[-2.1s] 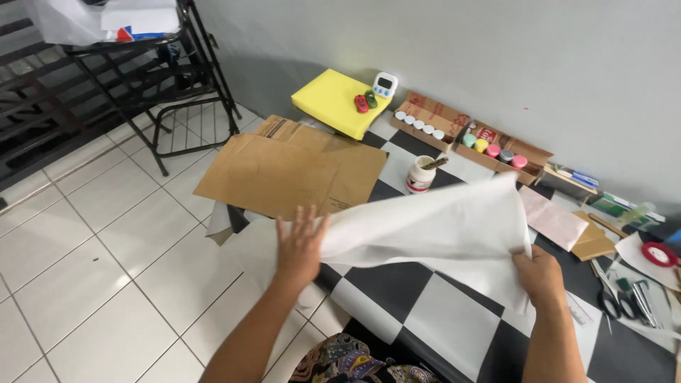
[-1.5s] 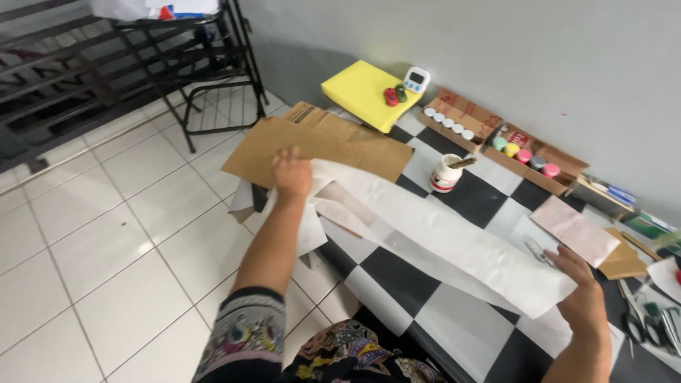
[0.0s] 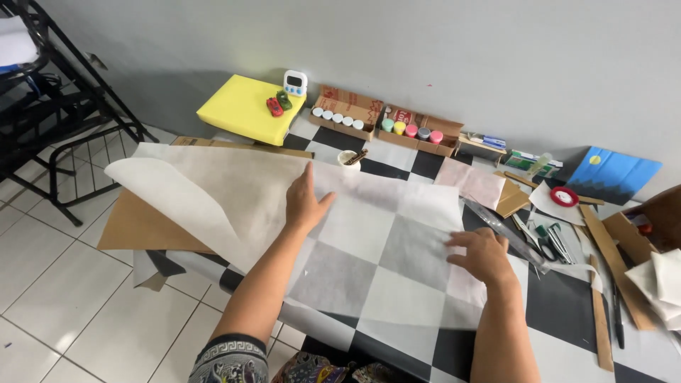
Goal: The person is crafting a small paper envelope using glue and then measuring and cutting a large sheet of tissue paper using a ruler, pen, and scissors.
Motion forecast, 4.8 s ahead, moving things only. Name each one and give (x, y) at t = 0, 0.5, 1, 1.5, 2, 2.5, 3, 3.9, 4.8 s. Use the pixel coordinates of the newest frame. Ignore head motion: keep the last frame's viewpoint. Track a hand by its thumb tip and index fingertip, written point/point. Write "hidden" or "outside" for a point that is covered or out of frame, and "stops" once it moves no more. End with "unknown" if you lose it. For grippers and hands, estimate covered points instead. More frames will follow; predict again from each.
large white tissue paper sheet: (303, 229) (274, 232) (278, 233) (275, 227) (288, 207) (285, 211) (292, 209) (293, 211) (297, 217)
white glue jar with stick: (349, 163) (354, 160) (411, 151) stops
clear plastic ruler: (505, 234) (505, 234) (505, 234) (505, 234) (494, 224) (502, 232) (492, 231) (479, 242) (452, 237)
left hand: (332, 191)/(309, 164) (363, 171)/(349, 170) (391, 184)/(377, 158) (325, 217)/(308, 197) (331, 193)/(317, 173) (326, 201)/(316, 180) (407, 247)/(398, 211) (405, 247)/(399, 212) (436, 264)/(428, 223)
right hand: (449, 259)/(447, 246) (437, 259)/(442, 252) (435, 247)/(430, 228) (437, 242)/(435, 220) (493, 233)/(493, 222) (459, 254)/(458, 239) (497, 245)/(497, 239) (478, 249)/(472, 233) (459, 270)/(456, 247)

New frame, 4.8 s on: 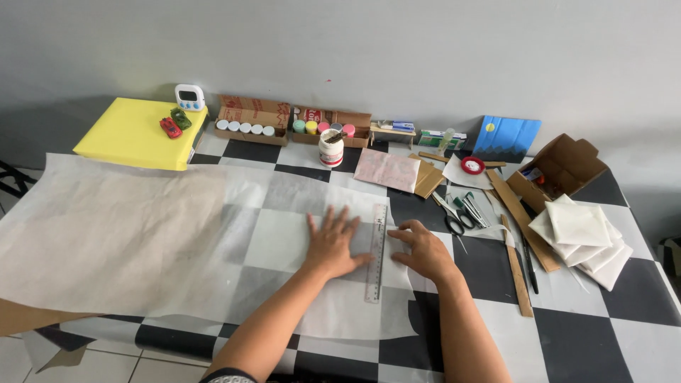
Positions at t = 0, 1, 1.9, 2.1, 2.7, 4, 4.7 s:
large white tissue paper sheet: (218, 247) (217, 240) (217, 237) (221, 241) (219, 247) (223, 234) (225, 234)
clear plastic ruler: (376, 253) (376, 253) (376, 253) (376, 253) (378, 231) (424, 249) (421, 266)
pale pink paper envelope: (387, 170) (389, 170) (428, 175) stops
left hand: (372, 260)/(358, 220) (303, 225)/(281, 202) (252, 205)/(225, 190) (193, 207)/(160, 205) (162, 212)/(162, 215) (318, 227)/(300, 198) (318, 226)/(301, 198)
right hand: (396, 260)/(390, 238) (403, 206)/(395, 193) (400, 207)/(403, 195) (381, 220)/(380, 205) (386, 220)/(384, 205) (431, 218)/(424, 198) (397, 205)/(408, 191)

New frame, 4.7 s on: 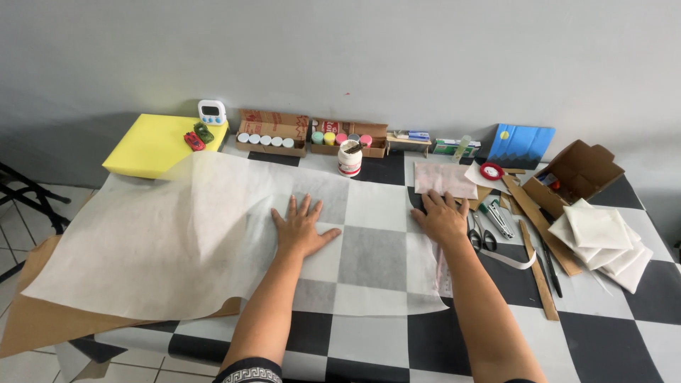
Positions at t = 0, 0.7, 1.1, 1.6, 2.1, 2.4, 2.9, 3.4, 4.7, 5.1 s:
clear plastic ruler: (444, 261) (444, 261) (444, 261) (451, 243) (433, 242) (416, 233) (407, 235) (403, 231) (407, 221) (407, 221)
left hand: (338, 230)/(320, 203) (336, 225)/(318, 200) (380, 246)/(361, 213) (383, 245)/(362, 213) (382, 247)/(361, 214) (381, 248)/(361, 214) (384, 240)/(364, 211) (409, 255)/(403, 221) (406, 252)/(404, 209) (408, 252)/(403, 209)
right hand: (413, 208)/(423, 195) (409, 248)/(414, 221) (411, 245)/(419, 215) (449, 234)/(455, 226) (441, 235)/(438, 219) (420, 224)/(417, 207) (415, 241)/(413, 228) stops

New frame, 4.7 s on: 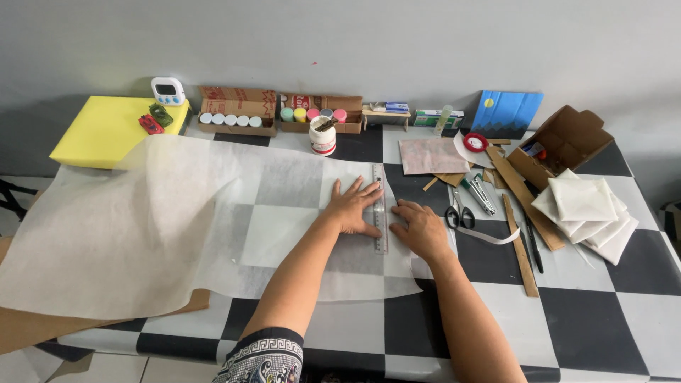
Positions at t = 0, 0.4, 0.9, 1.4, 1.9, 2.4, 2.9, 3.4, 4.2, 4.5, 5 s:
black pen: (534, 247) (534, 247) (534, 247) (534, 247) (534, 247) (534, 247) (534, 247) (534, 247) (522, 188) (457, 220) (459, 224)
right hand: (394, 226)/(394, 210) (395, 229)/(394, 212) (395, 242)/(394, 215) (394, 242)/(393, 214) (394, 243)/(393, 215) (394, 242)/(394, 215) (394, 243)/(392, 214) (454, 203)/(454, 197) (524, 225)/(532, 213) (460, 209)/(455, 190) (438, 205)/(448, 189)

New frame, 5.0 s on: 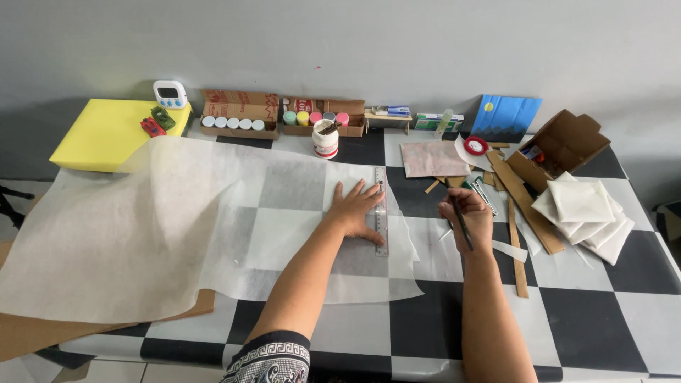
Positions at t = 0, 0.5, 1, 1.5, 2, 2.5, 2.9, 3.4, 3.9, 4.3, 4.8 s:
large white tissue paper sheet: (216, 226) (216, 226) (216, 226) (216, 226) (216, 226) (216, 226) (216, 226) (216, 226) (214, 225) (222, 213) (219, 212)
clear plastic ruler: (381, 212) (381, 210) (381, 211) (383, 211) (382, 213) (381, 213) (381, 211) (382, 211) (369, 189) (375, 183) (377, 215)
black pen: (462, 223) (413, 221) (406, 209) (407, 148) (416, 175) (408, 186) (407, 230) (409, 229) (403, 215) (406, 211) (405, 208)
left hand: (388, 247)/(384, 194) (388, 247)/(385, 194) (389, 246)/(385, 195) (391, 246)/(385, 195) (390, 247)/(386, 195) (390, 248)/(387, 194) (389, 248)/(386, 194) (387, 244)/(385, 195) (364, 237)/(354, 210) (360, 218)/(362, 191) (377, 245)/(377, 235)
right hand: (439, 206)/(449, 190) (392, 229)/(398, 238) (389, 223)/(393, 229) (388, 161)/(393, 169) (399, 172)/(396, 169) (398, 183)/(391, 174) (396, 224)/(391, 217) (397, 230)/(394, 214) (388, 215)/(386, 201) (388, 222)/(391, 200) (394, 220)/(390, 196)

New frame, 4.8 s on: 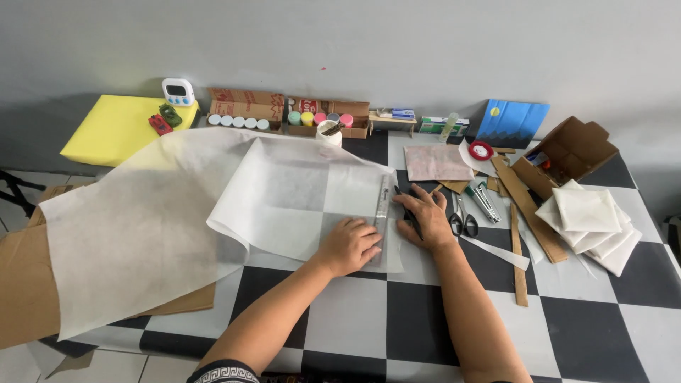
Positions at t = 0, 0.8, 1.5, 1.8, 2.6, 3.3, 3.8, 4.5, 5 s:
large white tissue paper sheet: (223, 211) (215, 226) (218, 221) stops
clear plastic ruler: (381, 218) (374, 218) (379, 227) (382, 228) stops
left hand: (379, 249)/(380, 239) (376, 250)/(375, 223) (381, 261)/(380, 230) (383, 262)/(381, 228) (378, 262)/(379, 227) (381, 269)/(384, 234) stops

